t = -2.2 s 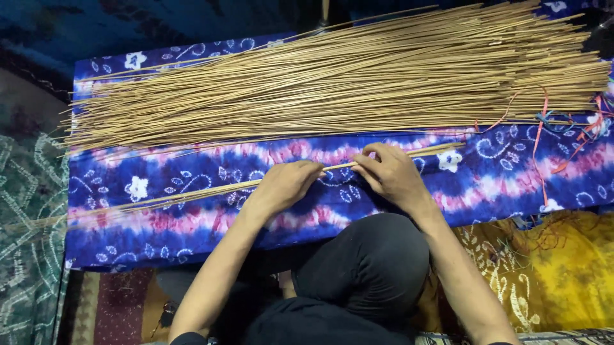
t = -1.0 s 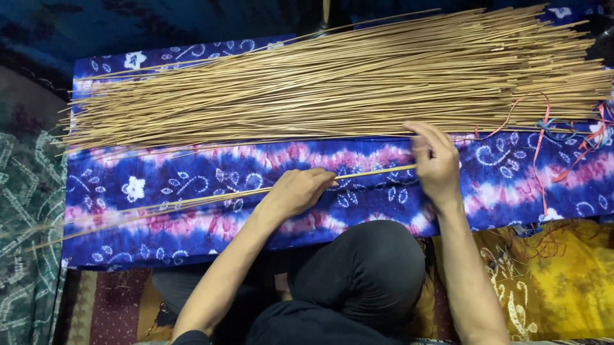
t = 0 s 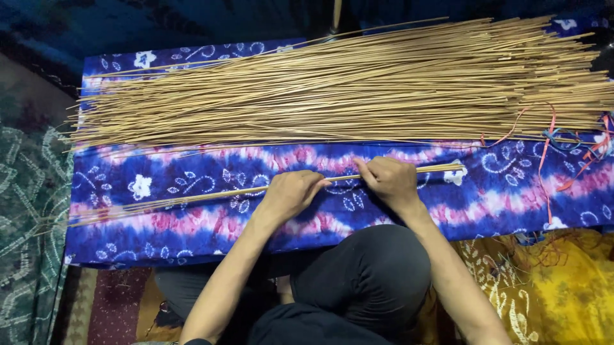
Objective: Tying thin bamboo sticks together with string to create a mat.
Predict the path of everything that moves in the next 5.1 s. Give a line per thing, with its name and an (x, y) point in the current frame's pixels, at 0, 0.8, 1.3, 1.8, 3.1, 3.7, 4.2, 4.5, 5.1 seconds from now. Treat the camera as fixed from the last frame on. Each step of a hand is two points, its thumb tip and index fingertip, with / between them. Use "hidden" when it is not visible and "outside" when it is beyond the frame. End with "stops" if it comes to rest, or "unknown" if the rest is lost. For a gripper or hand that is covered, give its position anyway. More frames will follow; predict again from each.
small bundle of bamboo sticks: (261, 190) (256, 191) (269, 182) (273, 183) (267, 182) stops
single thin bamboo stick: hidden hidden hidden hidden hidden hidden (236, 140) (233, 139) (211, 164)
left hand: (325, 182)/(322, 182) (318, 184)/(319, 182) (315, 179)/(322, 176) (305, 180)/(307, 179) (286, 132)/(291, 123) (296, 138)/(298, 133) (298, 138)/(296, 138) (287, 134)/(289, 132) (292, 151)/(304, 146)
right hand: (357, 162)/(376, 180) (353, 161)/(370, 175) (363, 155)/(375, 176) (367, 154)/(379, 173) (374, 131)/(374, 130) (356, 139)/(360, 134) (355, 134)/(358, 133) (354, 133)/(354, 128) (348, 150)/(334, 145)

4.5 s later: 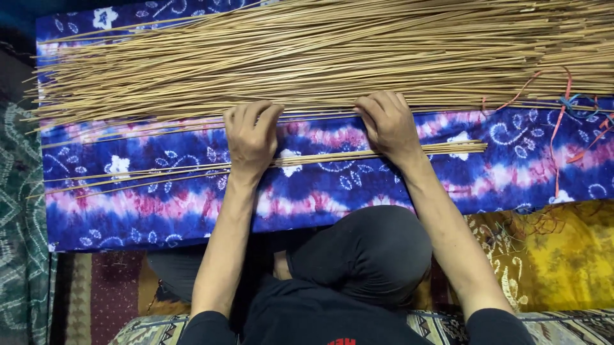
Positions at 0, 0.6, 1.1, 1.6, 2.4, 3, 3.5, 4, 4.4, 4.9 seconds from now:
single thin bamboo stick: (221, 119) (197, 148) (189, 162) (190, 163) (191, 169) (195, 167) (192, 171) stops
left hand: (280, 111)/(282, 109) (287, 131)/(300, 124) (313, 144)/(304, 136) (305, 141)/(301, 142) (306, 148)/(318, 140) (298, 144)/(303, 142) (310, 143)/(313, 142) stops
right hand: (354, 108)/(354, 101) (348, 127)/(332, 122) (340, 133)/(335, 128) (334, 139)/(330, 134) (335, 143)/(331, 138) (342, 137)/(338, 133) (345, 136)/(346, 137) (342, 146)/(347, 140) (340, 148)/(352, 133) (341, 151)/(347, 128)

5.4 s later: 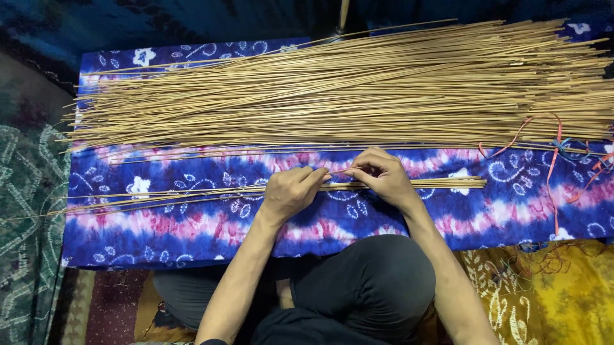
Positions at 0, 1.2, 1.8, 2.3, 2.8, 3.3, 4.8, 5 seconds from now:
single thin bamboo stick: (209, 190) (215, 189) (229, 184) (255, 177) (266, 173) (283, 174) (369, 173) (371, 170)
left hand: (322, 173)/(323, 170) (319, 168)/(319, 167) (317, 168)/(318, 165) (312, 164)/(314, 161) (303, 166)/(303, 164) (314, 169)/(315, 166) (325, 179)/(329, 178) (312, 169)/(314, 166)
right hand: (350, 174)/(351, 172) (348, 169)/(340, 164) (352, 165)/(349, 162) (356, 165)/(352, 161) (353, 165)/(350, 159) (346, 168)/(344, 163) (341, 175)/(337, 172) (355, 168)/(348, 162)

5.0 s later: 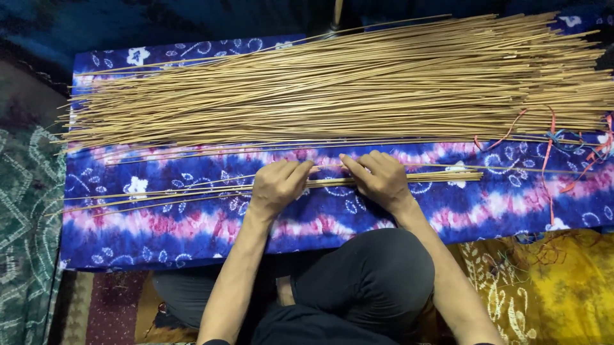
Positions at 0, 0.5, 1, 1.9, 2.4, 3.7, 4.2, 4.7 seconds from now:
single thin bamboo stick: (366, 166) (381, 163) (389, 162) (398, 166) (398, 168) (382, 161) (375, 158) (372, 161)
left hand: (308, 166)/(310, 163) (306, 164)/(307, 162) (321, 169)/(322, 167) (316, 169)/(319, 167) (319, 169)/(323, 166) (297, 155)/(310, 156) (288, 154)/(301, 154) (285, 152)/(299, 153)
right hand: (351, 164)/(344, 158) (347, 161)/(341, 154) (348, 165)/(341, 160) (342, 167)/(342, 161) (338, 168)/(338, 164) (336, 159)/(327, 150) (342, 160)/(336, 148) (340, 161)/(334, 150)

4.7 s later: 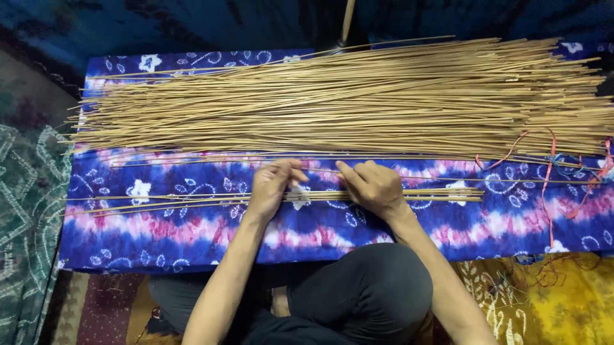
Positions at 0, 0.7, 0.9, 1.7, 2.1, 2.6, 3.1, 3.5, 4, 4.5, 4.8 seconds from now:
single thin bamboo stick: (374, 174) (359, 172) (353, 181) (318, 180) (298, 175) (280, 177) (242, 178) (234, 180) (210, 187) (202, 187) (200, 173)
left hand: (289, 161)/(302, 163) (289, 166)/(301, 166) (313, 178)/(323, 178) (319, 180)/(328, 179) (302, 171)/(314, 173) (309, 175)/(320, 175) (314, 178)/(320, 176) (315, 178)/(324, 176) (308, 176)/(321, 172) (312, 177)/(321, 173) (295, 165)/(306, 163)
right hand: (343, 173)/(337, 162) (349, 172)/(347, 161) (343, 179)/(339, 170) (346, 176)/(345, 169) (346, 174)/(346, 168) (346, 172)/(347, 169) (344, 177)/(341, 169) (340, 179)/(336, 170) (354, 174)/(353, 162) (349, 173)/(348, 164) (350, 168)/(349, 159)

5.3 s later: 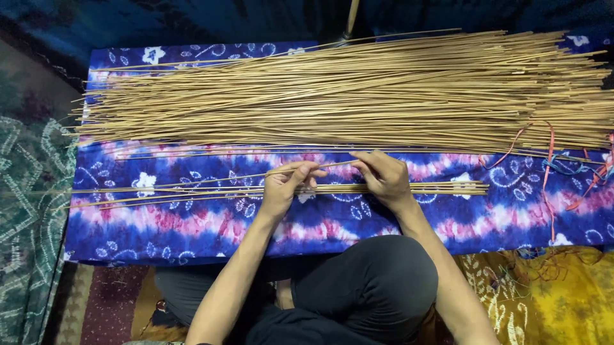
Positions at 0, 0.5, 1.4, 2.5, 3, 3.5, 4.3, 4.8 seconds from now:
single thin bamboo stick: (201, 182) (206, 191) (204, 191) (202, 172) (205, 182) (202, 177) (203, 183) (225, 181)
left hand: (307, 166)/(316, 164) (319, 175)/(327, 168) (316, 172)/(327, 170) (309, 165)/(313, 155) (310, 170)/(320, 163) (316, 172)/(325, 166) (319, 172)/(326, 167) (329, 179)/(337, 173)
right hand: (353, 163)/(351, 156) (348, 168)/(347, 172) (350, 167)/(345, 172) (368, 152)/(371, 174) (355, 162)/(358, 163) (350, 172)/(350, 167) (355, 167)/(350, 161) (361, 177)/(355, 172)

